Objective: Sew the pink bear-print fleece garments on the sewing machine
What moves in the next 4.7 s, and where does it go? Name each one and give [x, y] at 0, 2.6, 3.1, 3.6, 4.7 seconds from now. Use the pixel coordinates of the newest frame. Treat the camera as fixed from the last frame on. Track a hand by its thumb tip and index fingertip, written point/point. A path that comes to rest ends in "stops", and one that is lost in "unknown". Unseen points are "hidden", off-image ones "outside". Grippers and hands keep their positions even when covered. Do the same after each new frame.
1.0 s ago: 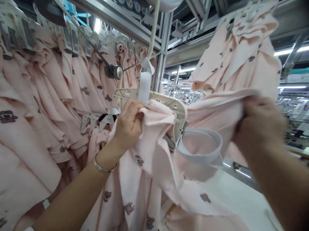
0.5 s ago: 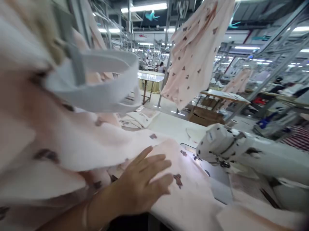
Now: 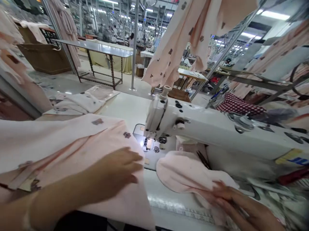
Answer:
pink bear-print fleece garment panel: [92, 144] [82, 137] [87, 137] [90, 151] [97, 122]
pink fleece pocket piece: hidden [130, 185] [132, 182] [131, 165] [130, 151]
left hand: [133, 175]/[142, 169] [139, 164]/[143, 149] [141, 161]/[145, 151] [144, 215]/[149, 197] [140, 141]/[146, 130]

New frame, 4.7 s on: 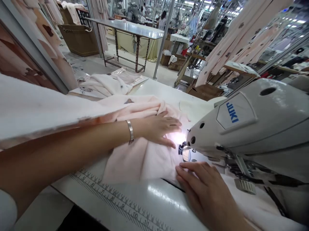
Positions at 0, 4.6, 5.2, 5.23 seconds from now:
pink bear-print fleece garment panel: [133, 114] [133, 132] [131, 123] [131, 123]
left hand: [176, 148]/[182, 133] [179, 174]/[177, 167] [172, 172]/[179, 157] [173, 169]/[179, 154]

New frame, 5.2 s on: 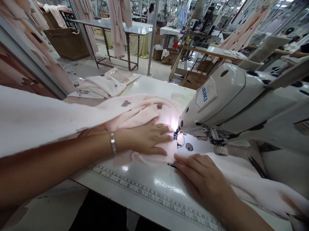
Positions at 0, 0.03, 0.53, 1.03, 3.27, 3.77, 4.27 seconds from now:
pink bear-print fleece garment panel: [128, 117] [128, 116] [130, 114] [118, 143] [89, 157] [87, 158] [97, 145]
left hand: [168, 153]/[174, 141] [168, 151]/[174, 138] [170, 155]/[173, 138] [152, 149]/[155, 151] outside [150, 207]/[153, 222] [165, 216]/[164, 225]
right hand: [181, 169]/[174, 165] [181, 165]/[174, 161] [179, 165]/[171, 155] [181, 221]/[189, 216] unknown

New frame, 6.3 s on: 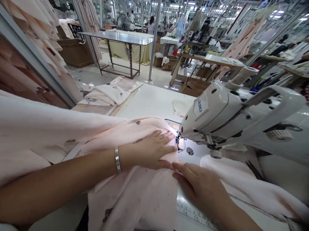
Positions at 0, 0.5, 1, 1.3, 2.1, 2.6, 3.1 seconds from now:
pink bear-print fleece garment panel: [128, 138] [132, 142] [139, 133] [135, 128] [141, 119] [139, 122] [142, 119]
left hand: [175, 167]/[176, 150] [169, 165]/[171, 167] [174, 142]/[170, 144] [170, 142]/[172, 140] [163, 152]/[160, 154] [170, 161]/[164, 159] [173, 147]/[174, 143]
right hand: [179, 172]/[174, 166] [183, 175]/[176, 171] [181, 167]/[177, 160] [172, 187]/[168, 171] [181, 162]/[174, 155] [175, 165]/[171, 162] [195, 154]/[189, 147]

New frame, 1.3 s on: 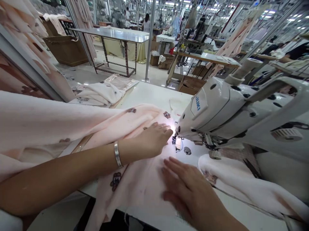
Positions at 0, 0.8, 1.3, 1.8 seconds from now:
pink bear-print fleece garment panel: [130, 128] [136, 119] [135, 123] [137, 119]
left hand: [167, 143]/[169, 141] [159, 154]/[157, 156] [167, 163]/[161, 161] [171, 148]/[171, 143]
right hand: [169, 191]/[165, 174] [179, 163]/[171, 156] [173, 167]/[168, 164] [193, 155]/[187, 147]

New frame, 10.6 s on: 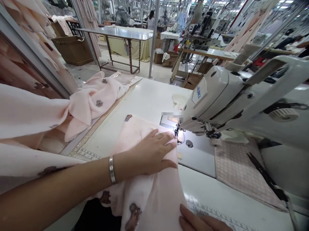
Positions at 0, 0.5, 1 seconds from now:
pink bear-print fleece garment panel: [128, 180] [128, 175] [125, 150]
pink fleece pocket piece: [164, 192] [165, 181] [163, 173]
left hand: [178, 166]/[178, 145] [178, 155]/[177, 139] [174, 190]/[173, 163]

